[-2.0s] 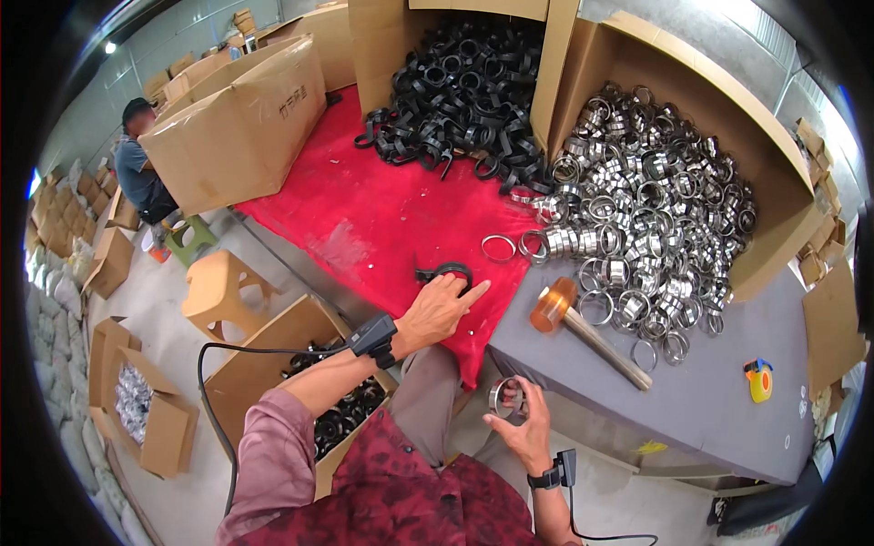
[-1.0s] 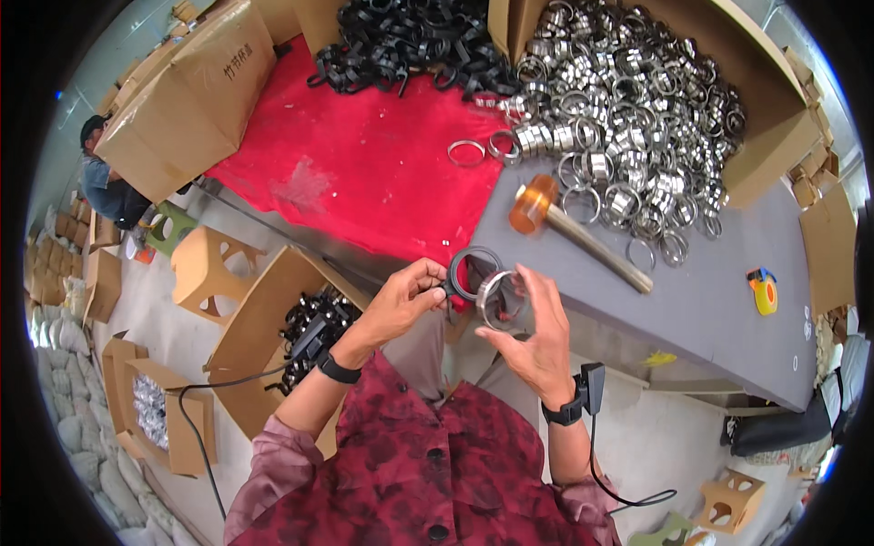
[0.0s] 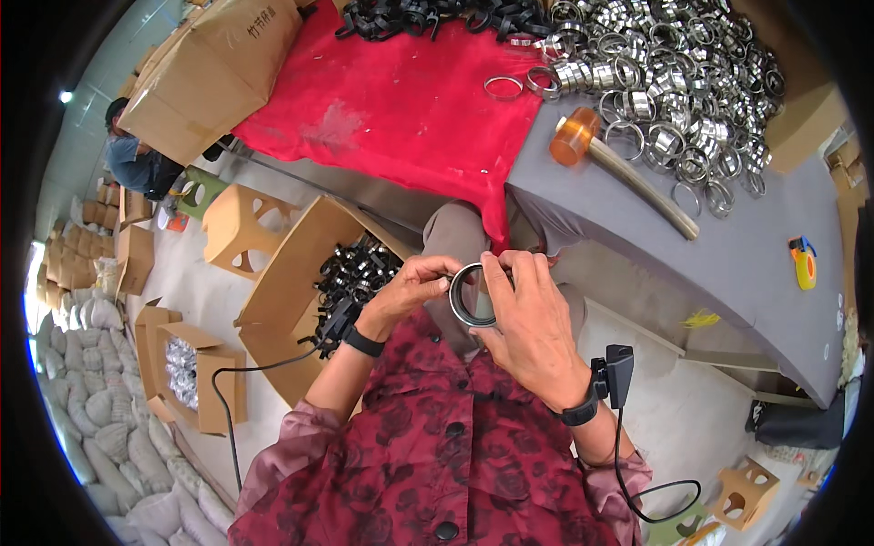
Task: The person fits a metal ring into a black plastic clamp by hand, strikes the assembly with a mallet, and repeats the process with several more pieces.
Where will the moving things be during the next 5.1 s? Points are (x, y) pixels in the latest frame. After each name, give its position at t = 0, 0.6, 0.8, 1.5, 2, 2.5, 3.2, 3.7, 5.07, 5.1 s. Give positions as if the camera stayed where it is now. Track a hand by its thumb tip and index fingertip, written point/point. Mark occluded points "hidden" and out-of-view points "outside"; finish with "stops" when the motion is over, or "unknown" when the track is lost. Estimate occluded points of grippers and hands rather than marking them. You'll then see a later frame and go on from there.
black plastic clamp: (472, 293) (473, 294) (477, 291) (474, 292) (476, 296) (477, 293) (490, 277) (491, 213) (474, 201) (473, 202)
shiny metal ring: (477, 295) (477, 295) (481, 292) (478, 293) (480, 297) (481, 294) (493, 277) (493, 210) hidden hidden
orange-headed mallet: (613, 162) (613, 162) (613, 162) (613, 162) (613, 162) (613, 162) (613, 162) (613, 162) (497, 194) (497, 192)
left hand: (451, 285)/(468, 275) (451, 287)/(467, 277) (448, 288)/(471, 274) (453, 296)/(466, 284) (460, 293)/(468, 285) (459, 290)/(468, 284) (468, 283)/(477, 274) (468, 247)/(472, 226) (484, 206)/(474, 195) (483, 206)/(473, 195)
right hand: (486, 328)/(492, 258) (489, 325)/(492, 258) (495, 323)/(496, 258) (492, 324)/(495, 258) (490, 327)/(494, 262) (488, 325)/(493, 258) (499, 294)/(506, 261) (579, 215)/(596, 185) (561, 260)/(529, 189) (559, 262)/(525, 191)

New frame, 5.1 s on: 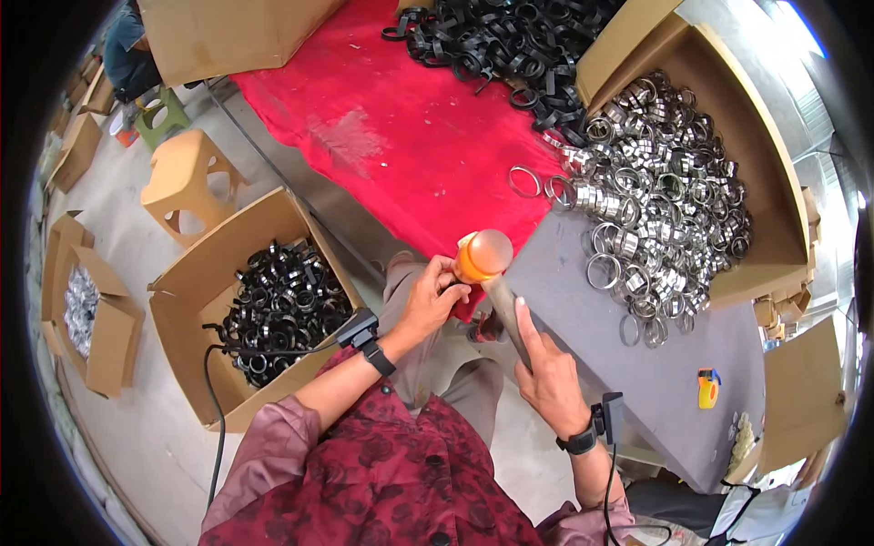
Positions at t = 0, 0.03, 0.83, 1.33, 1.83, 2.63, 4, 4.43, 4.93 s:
black plastic clamp: (457, 277) (456, 278) (482, 256) (486, 256) (489, 261) (489, 262) (481, 261) (480, 258) hidden
orange-headed mallet: (503, 296) (503, 294) (541, 295) (569, 282) (549, 231) (578, 231) (561, 231) (556, 244) (579, 288)
left hand: (465, 286)/(458, 272) (466, 286)/(458, 271) (463, 283)/(460, 281) (463, 282)/(458, 297) (468, 282)/(460, 296) (466, 284)/(458, 294) (461, 287)/(455, 296) (460, 285)/(453, 298) (285, 300)/(277, 292)
right hand: (530, 363)/(530, 302) (527, 365)/(527, 302) (543, 359)/(565, 304) (557, 349)/(573, 332) (575, 295)/(584, 276) (600, 292)/(607, 272) (565, 306)/(577, 289) (564, 315)/(577, 292) (576, 341)/(591, 332)

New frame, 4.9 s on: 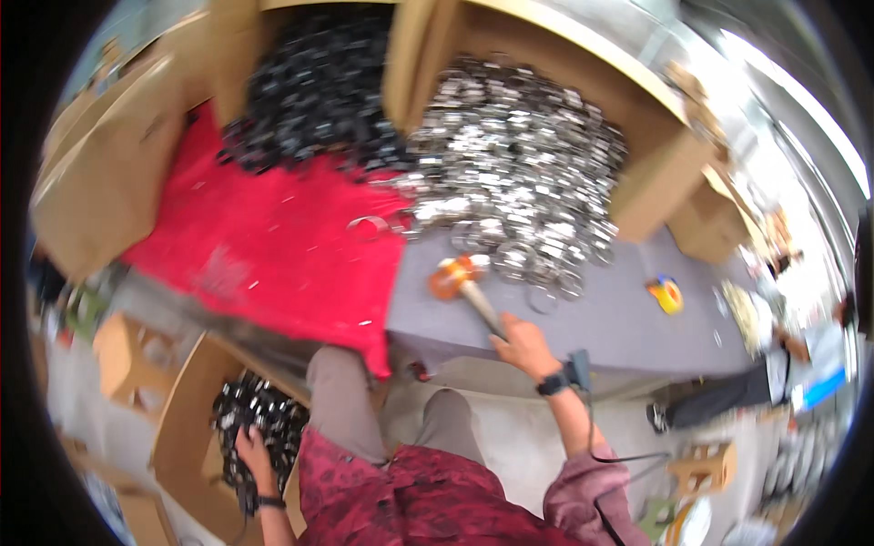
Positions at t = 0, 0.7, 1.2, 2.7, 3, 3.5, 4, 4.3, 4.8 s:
shiny metal ring: (366, 227) (366, 227) (360, 237) (417, 320) (413, 323) (414, 319) (415, 322) (413, 319) (403, 383)
black plastic clamp: hidden hidden hidden (359, 167) (349, 172) (339, 281) (343, 299) (346, 297) (380, 392)
left hand: (251, 427)/(243, 424) (330, 252)/(331, 226) (341, 245)/(341, 241) (347, 219)/(339, 213) (350, 180)/(344, 185) (340, 301)/(349, 301) (309, 286)/(311, 261) (321, 289)/(333, 274) (362, 394)/(353, 378)
right hand: (497, 338)/(507, 323) (484, 321)/(496, 304) (489, 319)/(497, 308) (409, 347)/(419, 305) (406, 350)/(416, 309) (406, 342)/(418, 301) (408, 339)/(420, 301) (405, 338)/(417, 299) (405, 407)/(397, 348)

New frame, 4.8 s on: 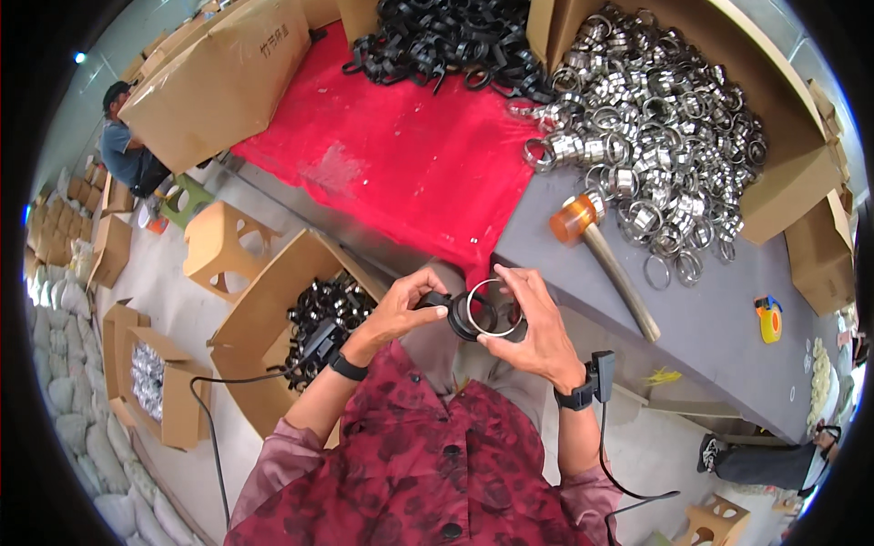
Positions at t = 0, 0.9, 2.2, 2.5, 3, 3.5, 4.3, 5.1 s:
shiny metal ring: (494, 307) (456, 356) (454, 362) (454, 361) (453, 362) (455, 358) (468, 346) (467, 356)
black plastic clamp: (467, 315) (452, 353) (450, 358) (449, 357) (449, 358) (452, 355) (466, 347) (465, 357)
left hand: (448, 312)/(443, 294) (428, 342)/(438, 329) (426, 358)/(433, 337) (426, 362)/(432, 337) (427, 362)/(430, 339) (431, 356)/(431, 337) (449, 342)/(453, 336) (450, 346)/(445, 357)
right hand: (488, 337)/(500, 271) (463, 391)/(457, 325) (440, 389)/(455, 329) (440, 387)/(456, 328) (438, 385)/(457, 328) (440, 384)/(459, 324) (487, 344)/(481, 328) (485, 347)/(481, 338)

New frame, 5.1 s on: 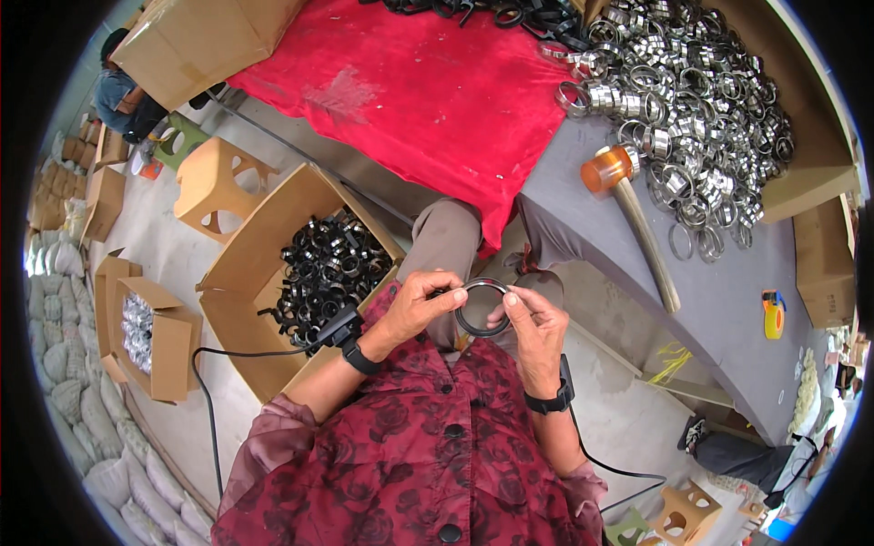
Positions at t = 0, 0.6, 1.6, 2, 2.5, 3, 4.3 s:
shiny metal ring: (483, 306) (484, 292) (492, 334) (492, 334) (486, 293) (490, 298) (488, 319)
black plastic clamp: (479, 307) (479, 294) (490, 323) (491, 323) (484, 296) (488, 299) (480, 318)
left hand: (465, 294)/(457, 306) (457, 270)/(464, 297) (487, 356)/(471, 324) (486, 355)/(473, 324) (456, 302)/(474, 306) (458, 308)/(474, 313) (467, 323)/(476, 327)
right hand: (506, 297)/(499, 287) (489, 306)/(512, 250) (489, 337)/(497, 310) (496, 330)/(498, 313) (476, 336)/(507, 258) (469, 332)/(499, 266) (457, 340)/(481, 291)

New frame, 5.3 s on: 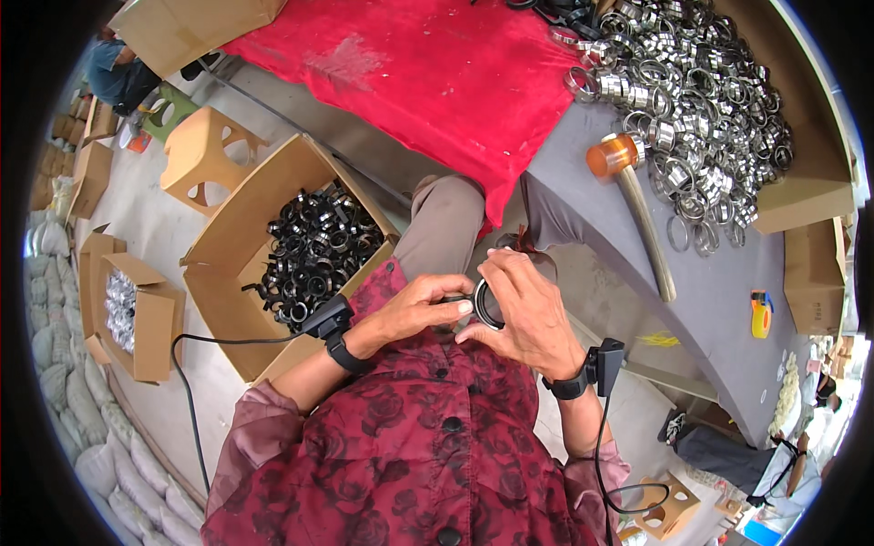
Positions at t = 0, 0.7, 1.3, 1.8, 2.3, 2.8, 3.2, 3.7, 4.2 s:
shiny metal ring: (492, 303) (484, 299) (455, 302) (452, 295) (462, 291) (463, 293) (463, 295) (467, 285) (472, 276)
black plastic clamp: (485, 302) (481, 299) (452, 301) (449, 294) (455, 289) (456, 291) (459, 294) (464, 286) (468, 277)
left hand: (469, 307)/(477, 306) (448, 281)/(464, 302) (427, 277)/(447, 286) (421, 267)/(445, 281) (418, 258)/(444, 283) (425, 260)/(443, 292) (429, 266)/(448, 288) (443, 275)/(440, 292) (448, 273)/(437, 281)
right hand: (463, 339)/(488, 270) (471, 330)/(496, 261) (450, 326)/(475, 262) (442, 315)/(477, 260) (449, 311)/(485, 254) (450, 315)/(482, 256) (452, 316)/(481, 258) (455, 313)/(488, 251) (492, 284)/(486, 267)

